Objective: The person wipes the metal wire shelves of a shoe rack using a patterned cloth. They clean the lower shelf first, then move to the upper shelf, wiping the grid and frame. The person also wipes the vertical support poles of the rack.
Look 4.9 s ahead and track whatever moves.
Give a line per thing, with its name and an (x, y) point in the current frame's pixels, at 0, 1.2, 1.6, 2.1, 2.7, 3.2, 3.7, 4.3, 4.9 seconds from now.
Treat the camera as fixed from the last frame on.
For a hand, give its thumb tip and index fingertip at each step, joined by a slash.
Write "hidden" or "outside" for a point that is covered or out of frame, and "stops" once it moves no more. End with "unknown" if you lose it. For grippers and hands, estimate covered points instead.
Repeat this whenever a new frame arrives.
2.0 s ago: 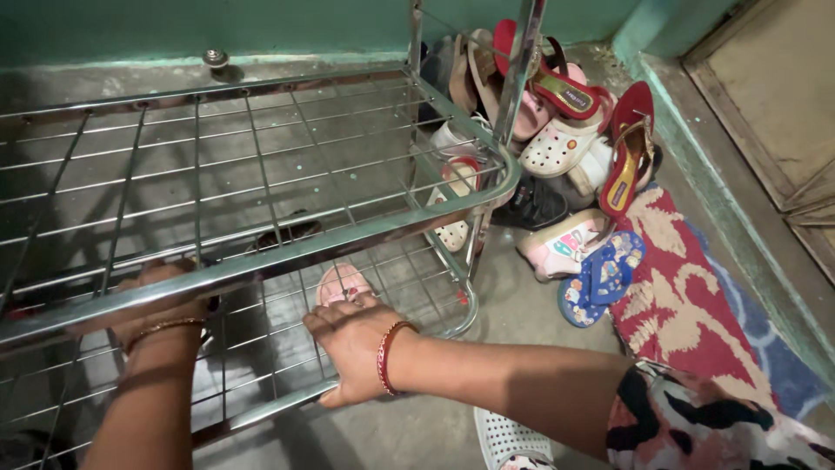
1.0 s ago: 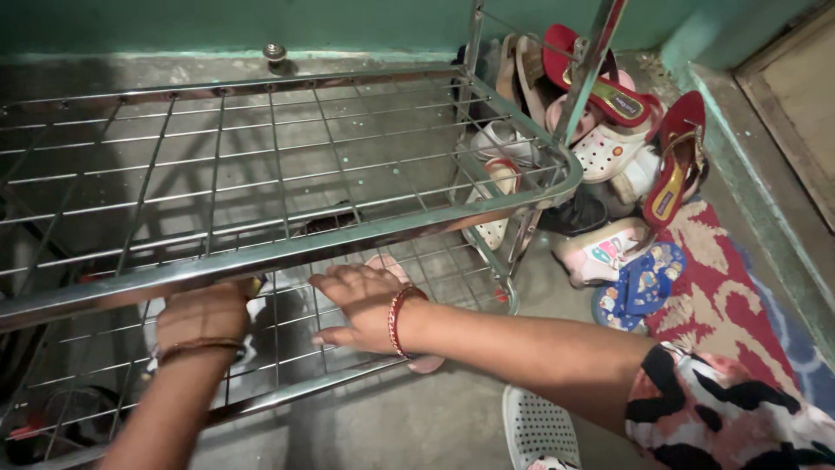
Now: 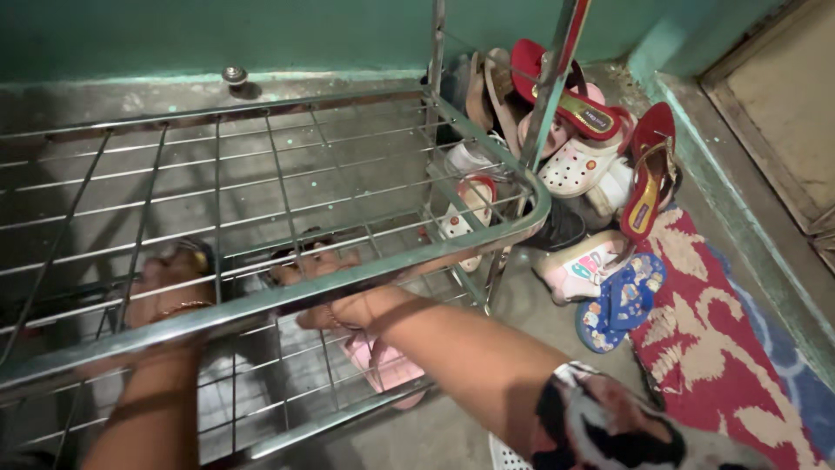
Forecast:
dark blue floral cloth: (187, 261) (335, 218) (258, 249) (366, 221) (387, 223) (290, 254) (298, 233) (384, 219) (347, 257)
left hand: (207, 281)/(188, 252) (288, 258)/(270, 237) (296, 293)/(283, 263) (307, 277)/(277, 247) (304, 281)/(261, 250) (305, 279)/(261, 249) (307, 277)/(244, 242) (308, 280)/(259, 248) (328, 320)/(297, 294)
right hand: (302, 321)/(277, 268) (325, 230)/(324, 203) (257, 267)/(251, 249) (369, 232)/(371, 223) (404, 232)/(403, 221) (303, 264)/(300, 260) (314, 243)/(308, 240) (386, 224)/(399, 221) (370, 246)/(377, 235)

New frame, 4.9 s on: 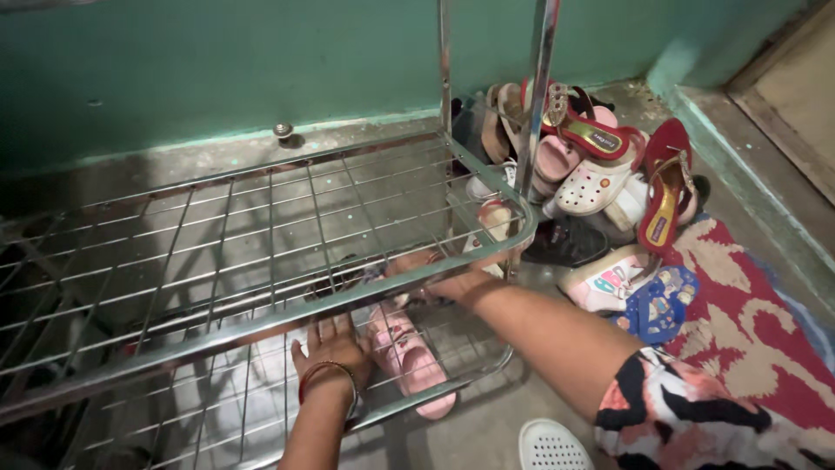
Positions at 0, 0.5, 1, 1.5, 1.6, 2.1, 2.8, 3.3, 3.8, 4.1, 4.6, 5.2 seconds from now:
dark blue floral cloth: (385, 278) (371, 315) (392, 357) (398, 370) (406, 377) (381, 351) (423, 386) (424, 389) (428, 390) (422, 400) (421, 398) (427, 394)
left hand: (369, 334)/(342, 311) (373, 367)/(347, 331) (370, 375)/(347, 342) (379, 384)/(357, 349) (377, 383)/(366, 357) (395, 379)/(364, 342) (413, 383)/(407, 341) (394, 443)/(386, 345) (396, 416)/(394, 341) stops
right hand: (405, 267)/(411, 257) (394, 336)/(396, 318) (431, 367)/(406, 360) (437, 398)/(413, 375) (456, 383)/(424, 369) (426, 351)/(395, 332) (457, 392)/(441, 362) (464, 384)/(436, 369) (468, 392)/(445, 374) (450, 415)/(425, 396) (440, 406)/(422, 394) (464, 403)/(436, 383)

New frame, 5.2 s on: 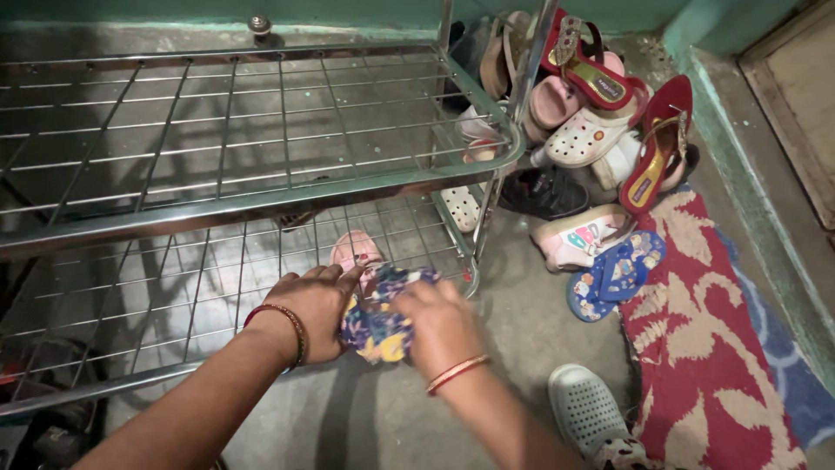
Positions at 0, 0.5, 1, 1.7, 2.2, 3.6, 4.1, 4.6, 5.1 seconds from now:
dark blue floral cloth: (384, 316) (407, 272) (408, 266) (399, 268) (439, 275) (419, 251) (419, 251) (424, 257) (416, 267)
left hand: (345, 338)/(357, 266) (345, 344)/(359, 265) (345, 345)/(356, 268) (343, 349)/(356, 269) (366, 290)/(367, 262) (354, 262)/(355, 249) (353, 277)/(356, 262) (350, 284)/(353, 267) (350, 291)/(355, 270)
right hand: (419, 328)/(394, 306) (391, 304)/(411, 272) (397, 290)/(414, 281) (403, 280)/(409, 263) (451, 266)/(451, 234) (431, 241)/(432, 222) (427, 242)/(431, 235) (433, 247)/(432, 233) (429, 273)/(418, 260)

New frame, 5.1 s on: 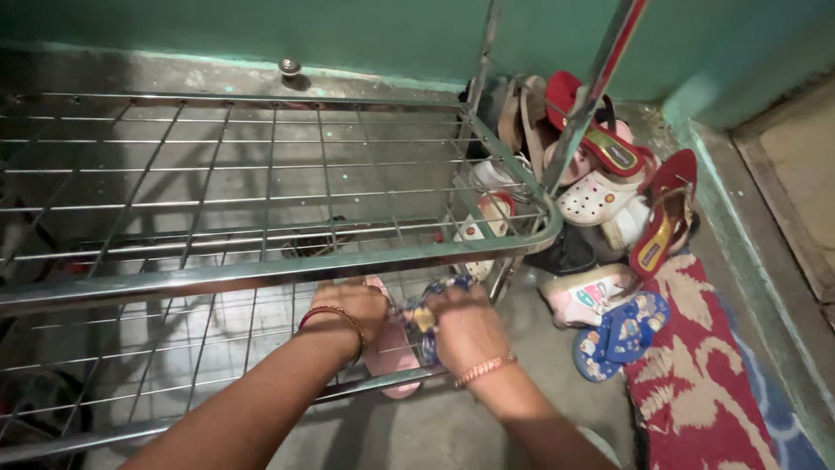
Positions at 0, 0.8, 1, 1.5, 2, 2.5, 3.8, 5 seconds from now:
dark blue floral cloth: (428, 315) (424, 300) (447, 346) (476, 350) (457, 365) (435, 325) (435, 352) (470, 370)
left hand: (362, 336)/(368, 314) (367, 340)/(368, 309) (389, 353)/(386, 320) (418, 392)/(424, 322) (411, 394)/(418, 331) (420, 392)/(411, 324) (409, 384)/(406, 315) (400, 398)/(397, 306)
right hand: (441, 322)/(431, 307) (430, 303)/(421, 294) (469, 363)/(447, 344) (484, 373)/(480, 341) (474, 379)/(457, 353) (453, 322)/(442, 301) (446, 356)/(435, 322) (481, 353)/(490, 344)

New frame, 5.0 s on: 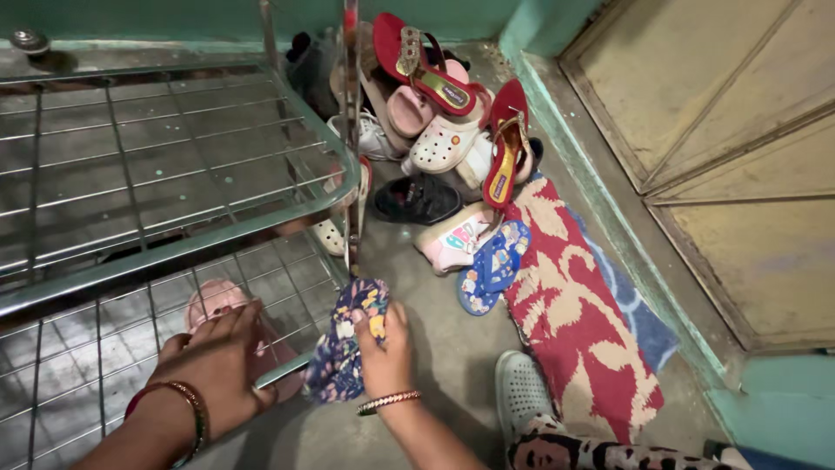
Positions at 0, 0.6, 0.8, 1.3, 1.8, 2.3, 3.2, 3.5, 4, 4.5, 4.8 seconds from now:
dark blue floral cloth: (348, 339) (331, 345) (330, 327) (264, 331) (344, 330) (396, 286) (337, 267) (338, 280) (334, 269) (337, 281) (338, 291)
left hand: (273, 394)/(250, 298) (279, 392)/(250, 298) (278, 395)/(248, 317) (263, 381)/(257, 305) (279, 362)/(259, 291) (306, 262)/(292, 227) (307, 241)/(323, 221) (306, 245)/(319, 221) (308, 251)/(317, 223) (315, 259)/(327, 231) (311, 258)/(325, 231)
right hand: (355, 320)/(365, 307) (343, 316)/(357, 308) (336, 300)/(348, 294) (234, 366)/(261, 353) (343, 308)/(354, 295) (383, 256)/(381, 246) (342, 250)/(345, 230) (341, 266)/(335, 244) (338, 255)/(344, 235) (343, 263)/(346, 236) (340, 269)/(342, 243)

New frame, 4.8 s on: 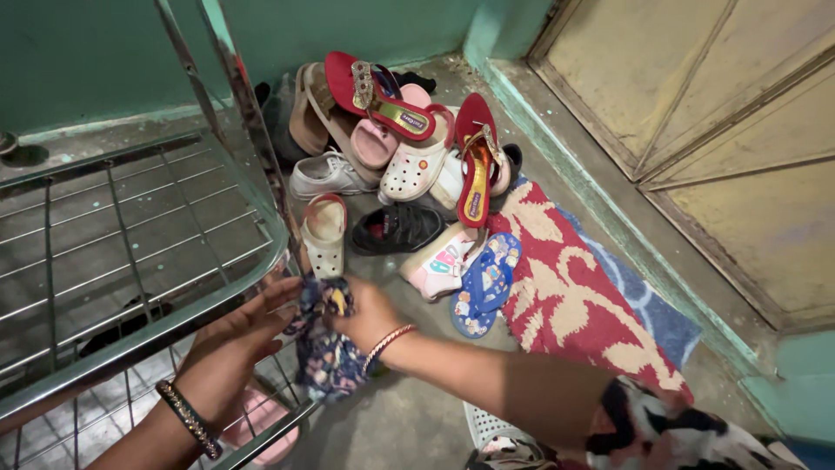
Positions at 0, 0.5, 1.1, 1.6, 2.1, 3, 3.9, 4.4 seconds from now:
dark blue floral cloth: (327, 338) (348, 370) (271, 371) (283, 409) (356, 359) (285, 171) (222, 72) (255, 101)
left hand: (284, 317)/(299, 285) (276, 367)/(276, 337) (261, 397)/(250, 364) (257, 404)/(250, 354) (292, 358)/(303, 333) (245, 165)/(192, 96) outside outside
right hand: (327, 316)/(326, 288) (349, 362)/(354, 331) (275, 368)/(273, 352) (305, 415)/(273, 400) (345, 344)/(334, 328) (292, 149)/(288, 123) (210, 75)/(201, 2) (240, 105)/(210, 42)

